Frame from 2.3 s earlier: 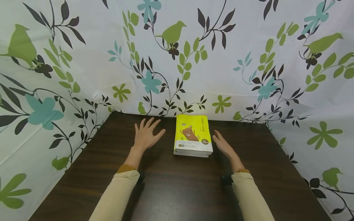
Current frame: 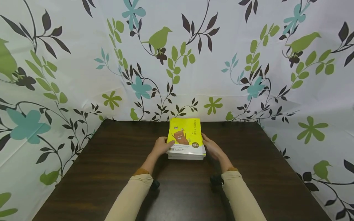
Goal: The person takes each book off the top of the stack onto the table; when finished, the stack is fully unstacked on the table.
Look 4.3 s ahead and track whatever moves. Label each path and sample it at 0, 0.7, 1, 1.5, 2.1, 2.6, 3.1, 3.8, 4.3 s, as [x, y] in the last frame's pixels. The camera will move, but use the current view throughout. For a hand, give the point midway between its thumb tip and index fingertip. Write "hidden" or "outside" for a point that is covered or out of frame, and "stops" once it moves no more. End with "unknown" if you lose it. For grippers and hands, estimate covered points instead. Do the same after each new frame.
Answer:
yellow book with brown cartoon character: [185, 136] [176, 138] [175, 138] [167, 136] [157, 135] [151, 135] [145, 134] [135, 137] [129, 137]
left hand: [170, 142] [159, 141] [157, 141] [150, 141] [139, 141] [133, 140] [126, 140] [115, 144] [108, 144]

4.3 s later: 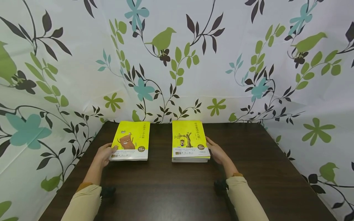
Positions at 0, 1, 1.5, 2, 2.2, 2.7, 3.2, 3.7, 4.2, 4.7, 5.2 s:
yellow book with brown cartoon character: [131, 140] [117, 141] [114, 143] stops
left hand: [110, 147] [94, 149] [90, 151] [90, 152] [91, 149] [97, 140] [111, 135] [125, 135] [136, 136] [144, 137] [151, 138]

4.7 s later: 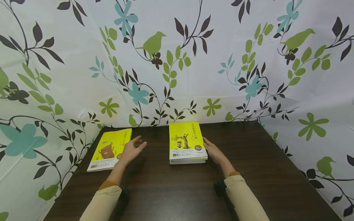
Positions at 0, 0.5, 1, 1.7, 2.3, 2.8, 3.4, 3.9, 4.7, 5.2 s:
yellow book with tree illustration: [187, 141] [187, 141] [187, 141] [187, 141] [187, 140] [185, 139] [181, 140] [176, 141] [167, 140] [162, 141]
left hand: [140, 140] [148, 141] [158, 142] [167, 143] [171, 146] [168, 147] [162, 148] [158, 150] [149, 149] [143, 149]

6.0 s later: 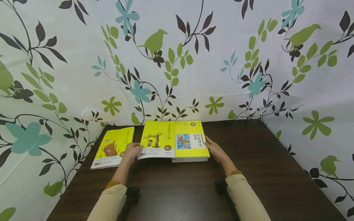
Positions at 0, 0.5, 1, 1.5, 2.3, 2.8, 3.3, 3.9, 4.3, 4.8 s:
yellow book with tree illustration: [158, 139] [154, 139] [152, 140] [151, 144] stops
left hand: [139, 147] [135, 148] [132, 148] [132, 151] [132, 155] [137, 146] [146, 144] [158, 142] [165, 144] [169, 143]

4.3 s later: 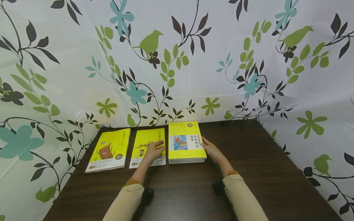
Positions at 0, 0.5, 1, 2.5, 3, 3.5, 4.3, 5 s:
yellow book with blue picture: [186, 141] [186, 141] [186, 141] [187, 139] [192, 137] [193, 136] [199, 136] [206, 136]

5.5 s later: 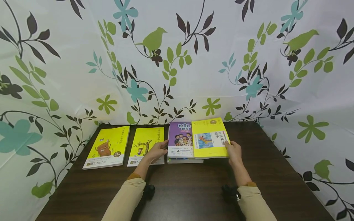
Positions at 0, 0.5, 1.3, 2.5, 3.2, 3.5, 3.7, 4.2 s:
yellow book with blue picture: [211, 138] [216, 139] [220, 140] [220, 143] stops
right hand: [227, 143] [233, 144] [238, 145] [240, 146] [233, 139] [225, 139] [219, 140] [208, 142]

